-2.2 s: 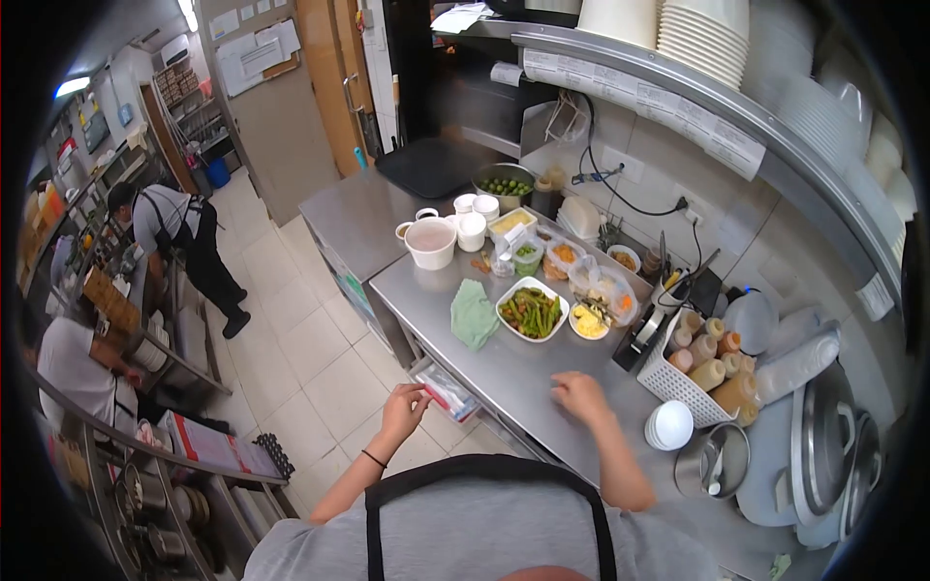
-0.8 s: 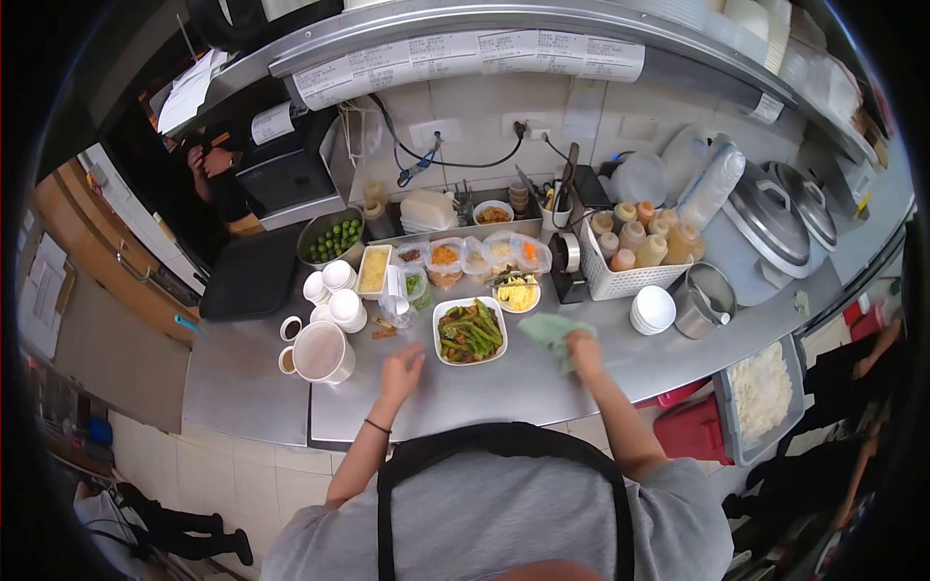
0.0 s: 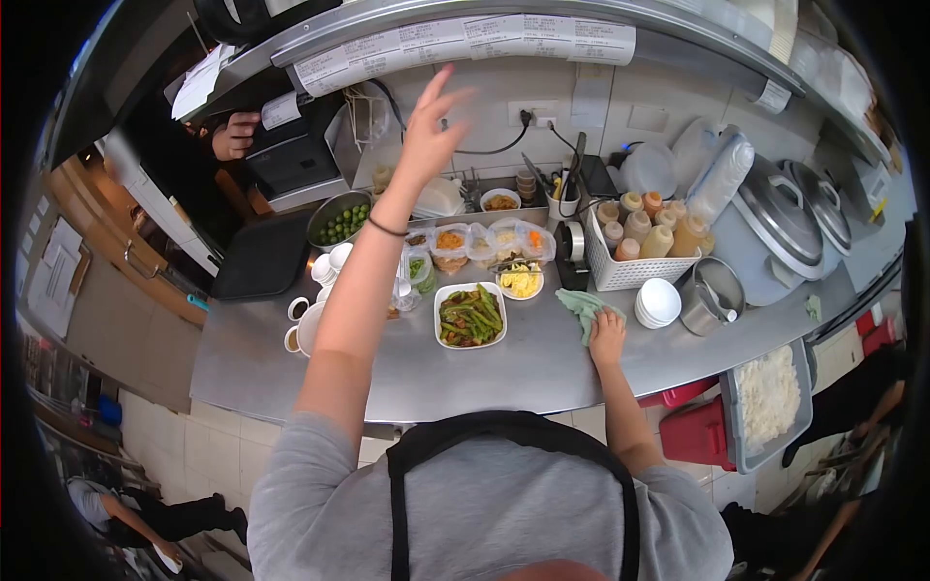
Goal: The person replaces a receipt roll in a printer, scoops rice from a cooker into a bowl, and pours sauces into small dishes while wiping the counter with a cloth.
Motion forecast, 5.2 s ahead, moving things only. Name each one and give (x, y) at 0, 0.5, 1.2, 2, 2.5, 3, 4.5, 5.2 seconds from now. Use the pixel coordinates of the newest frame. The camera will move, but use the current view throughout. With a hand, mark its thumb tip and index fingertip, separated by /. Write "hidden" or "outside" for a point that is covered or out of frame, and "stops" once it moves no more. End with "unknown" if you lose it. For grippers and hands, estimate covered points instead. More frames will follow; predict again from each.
green cloth: (584, 309) (581, 308) (575, 317) (505, 375) (368, 383) (351, 432) (223, 340) (190, 382)
left hand: (469, 113)/(473, 87) (471, 99)/(471, 69) (497, 150)/(499, 128) (413, 367)/(415, 360) (382, 415)/(381, 406) (385, 482)/(383, 478) (323, 558)/(327, 561) (307, 533)/(311, 537)
right hand: (595, 319)/(598, 310) (594, 319)/(597, 309) (590, 333)/(591, 322) (508, 387)/(498, 362) (378, 407)/(361, 378) (364, 436)/(342, 428) (228, 356)/(225, 341) (203, 402)/(196, 389)

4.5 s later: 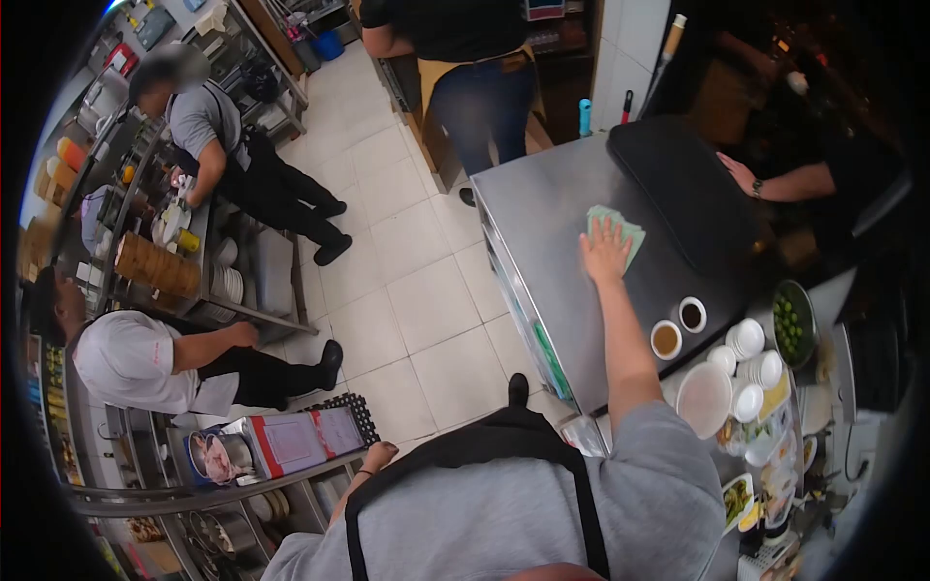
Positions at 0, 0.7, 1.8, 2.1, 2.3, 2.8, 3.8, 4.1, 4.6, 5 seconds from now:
green cloth: (616, 235) (514, 200) (661, 478) (681, 482) (715, 496) outside (702, 464) (730, 479) (725, 525) (721, 527)
white paper tub with clear lid: (702, 398) (702, 398) (702, 398) (702, 398) (702, 398) (702, 398) (699, 402) (700, 415) (697, 407) (698, 419)
left hand: (397, 444)/(395, 444) (415, 414)/(411, 415) (537, 434)/(540, 425) (663, 503)/(669, 493) (702, 491)/(708, 481) (723, 452)/(734, 442) (702, 366)/(704, 366) (688, 379)/(695, 381) (691, 385)/(700, 387) (689, 401)/(701, 405)
right hand: (583, 234)/(597, 214) (490, 221)/(498, 196) (627, 458)/(653, 452) (655, 469)/(673, 455) (686, 489)/(703, 477) outside (705, 438)/(718, 424) (697, 458)/(721, 449) (726, 495)/(735, 483) (716, 504)/(728, 501)

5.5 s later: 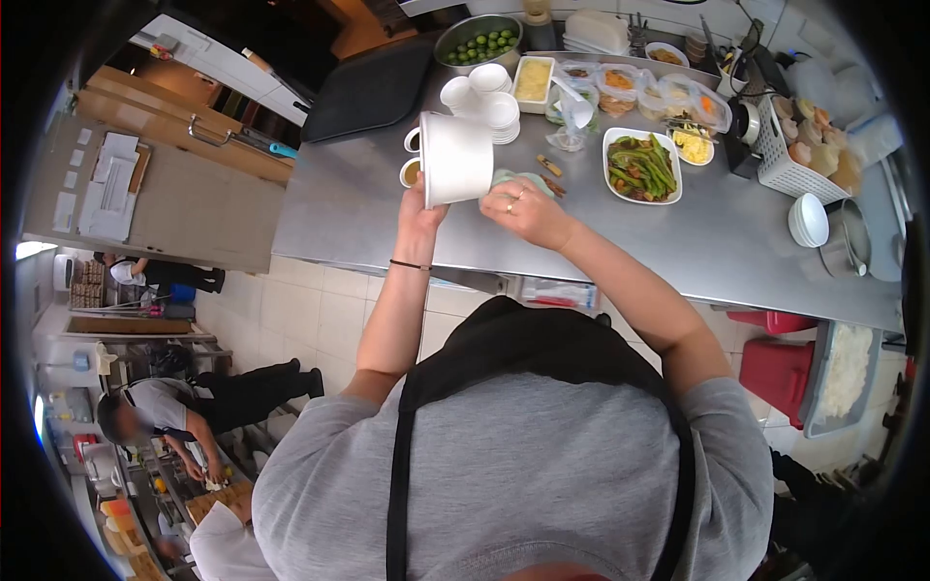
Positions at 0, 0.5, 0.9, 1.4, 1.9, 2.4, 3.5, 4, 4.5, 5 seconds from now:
green cloth: (520, 184) (660, 245) (792, 287) (619, 237) (543, 158) (537, 170) stops
white paper tub with clear lid: (456, 160) (465, 176) stops
light wooden clothespin: (549, 166) (549, 166) (538, 178) (523, 194) (506, 213) (563, 264) (695, 302) (718, 299) (738, 296) hidden
dark brown wooden clothespin: (554, 187) (554, 187) (558, 187) (546, 195) (498, 200) (563, 262) (636, 337) (612, 347) (672, 359) (636, 361)
left hand: (420, 167)/(433, 158) (428, 166)/(430, 162) (547, 189)/(560, 163) (540, 198)/(541, 187) (495, 204)/(508, 206) (560, 262)/(569, 261) (630, 341)/(627, 330) (604, 353)/(604, 344) (651, 370)/(654, 351) (624, 353)/(628, 343)
right hand: (501, 217)/(488, 211) (649, 256)/(652, 236) (779, 282)/(790, 273) (601, 240)/(602, 217) (517, 169)/(520, 149) (578, 259)/(571, 255) (699, 314)/(700, 311) (723, 310)/(729, 304) (743, 294)/(739, 291) (664, 343)/(653, 337)

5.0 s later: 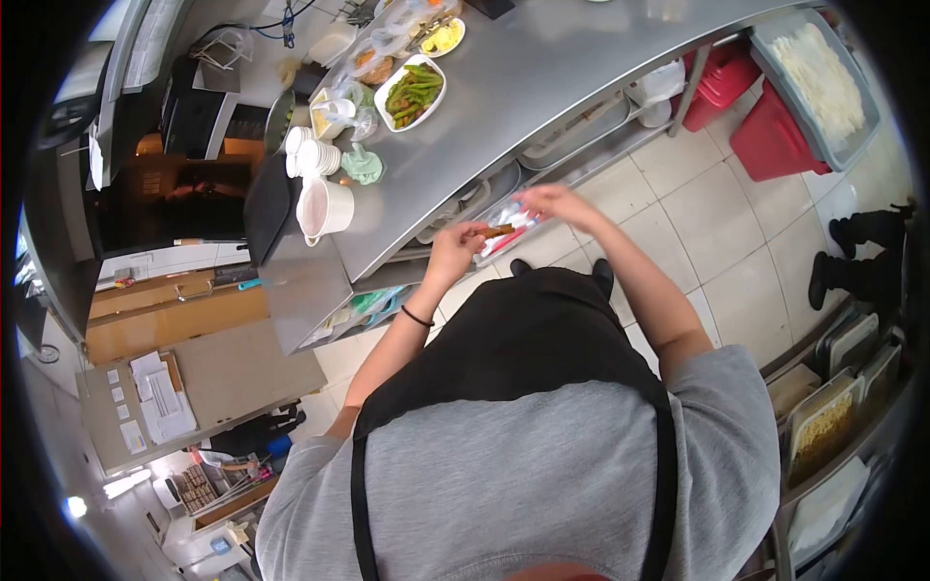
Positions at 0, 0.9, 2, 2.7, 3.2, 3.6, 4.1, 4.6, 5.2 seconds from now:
green cloth: (362, 166) (362, 166) (362, 166) (362, 166) (362, 166) (371, 165) (592, 132) (522, 77) (547, 15)
dark brown wooden clothespin: (497, 231) (492, 258) (438, 226) (458, 205) hidden hidden hidden hidden hidden
left hand: (482, 233)/(486, 222) (476, 267)/(474, 258) (397, 312)/(396, 300) (391, 317)/(392, 308) (373, 227)/(370, 211) (382, 175)/(384, 172) (573, 158)/(578, 130) (467, 111)/(470, 103) (601, 148)/(614, 163)
right hand: (528, 195)/(521, 199) (498, 266)/(502, 258) (438, 241)/(445, 208) (459, 201)/(458, 197) (501, 244)/(500, 245) (543, 243)/(544, 241) (602, 106)/(584, 99) (503, 102)/(491, 74) (527, 34)/(520, 15)

